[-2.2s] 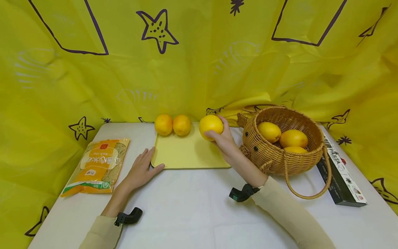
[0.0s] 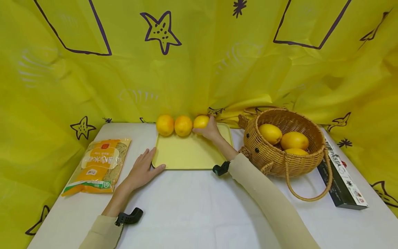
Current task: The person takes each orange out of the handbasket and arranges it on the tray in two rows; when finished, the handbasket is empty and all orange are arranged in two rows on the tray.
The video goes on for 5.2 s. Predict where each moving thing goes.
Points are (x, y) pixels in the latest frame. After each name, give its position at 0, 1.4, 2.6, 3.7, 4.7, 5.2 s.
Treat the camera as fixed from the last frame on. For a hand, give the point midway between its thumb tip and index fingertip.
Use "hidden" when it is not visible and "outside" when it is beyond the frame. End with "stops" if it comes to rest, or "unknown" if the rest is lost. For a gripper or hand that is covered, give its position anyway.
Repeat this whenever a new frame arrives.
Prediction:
right hand: (205, 121) (283, 150) (305, 74) (275, 117) (267, 135) (267, 136)

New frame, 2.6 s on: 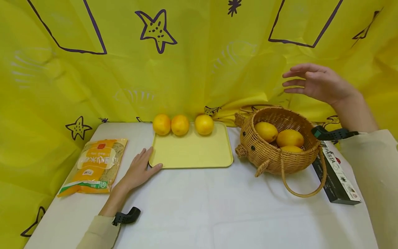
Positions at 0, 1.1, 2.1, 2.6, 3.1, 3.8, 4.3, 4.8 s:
orange: (266, 132) (266, 132) (267, 138) (267, 138) (268, 131) (269, 101) (238, 114) (224, 119)
right hand: (299, 72) (271, 116) (263, 133) (263, 134) (266, 126) (280, 90) (249, 104) (229, 112)

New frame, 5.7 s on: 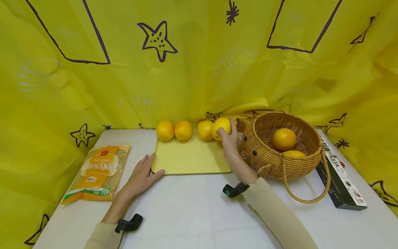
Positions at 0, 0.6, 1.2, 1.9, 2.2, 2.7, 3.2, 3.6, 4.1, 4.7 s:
right hand: (228, 124) (222, 124) (222, 125) (223, 125) (223, 123) (233, 115) (297, 98) (287, 99) (282, 108) (266, 127)

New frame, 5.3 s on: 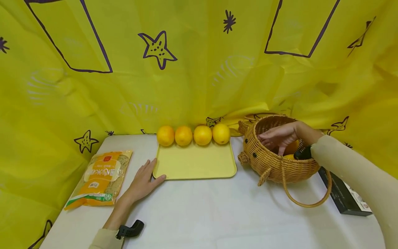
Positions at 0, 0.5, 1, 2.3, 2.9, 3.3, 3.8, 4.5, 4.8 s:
orange: hidden hidden hidden (269, 145) (277, 113) (254, 110) (235, 130) (227, 139) (225, 143)
right hand: (262, 139) (262, 150) (266, 156) (268, 140) (284, 104) (265, 101) (244, 119) (235, 128) (231, 128)

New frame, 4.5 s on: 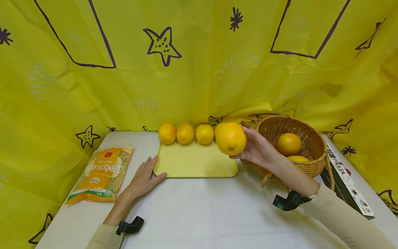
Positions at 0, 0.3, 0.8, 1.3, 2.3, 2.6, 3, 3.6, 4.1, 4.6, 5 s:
orange: (231, 138) (228, 143) (208, 147) (175, 148) (166, 150) stops
right hand: (239, 127) (235, 128) (209, 142) (178, 146) (169, 148) (171, 148) (182, 139) (300, 68) (293, 99) (285, 118) (283, 124)

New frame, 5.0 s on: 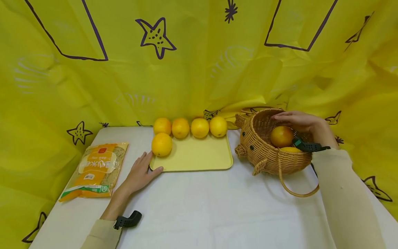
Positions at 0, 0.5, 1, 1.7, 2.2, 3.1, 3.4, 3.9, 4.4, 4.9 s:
orange: (282, 136) (282, 136) (282, 138) (279, 138) (276, 126) (251, 96) (227, 112) (190, 138) (181, 143) (180, 144)
right hand: (277, 117) (275, 127) (276, 133) (275, 134) (278, 118) (263, 88) (237, 104) (193, 131) (181, 139) (182, 141)

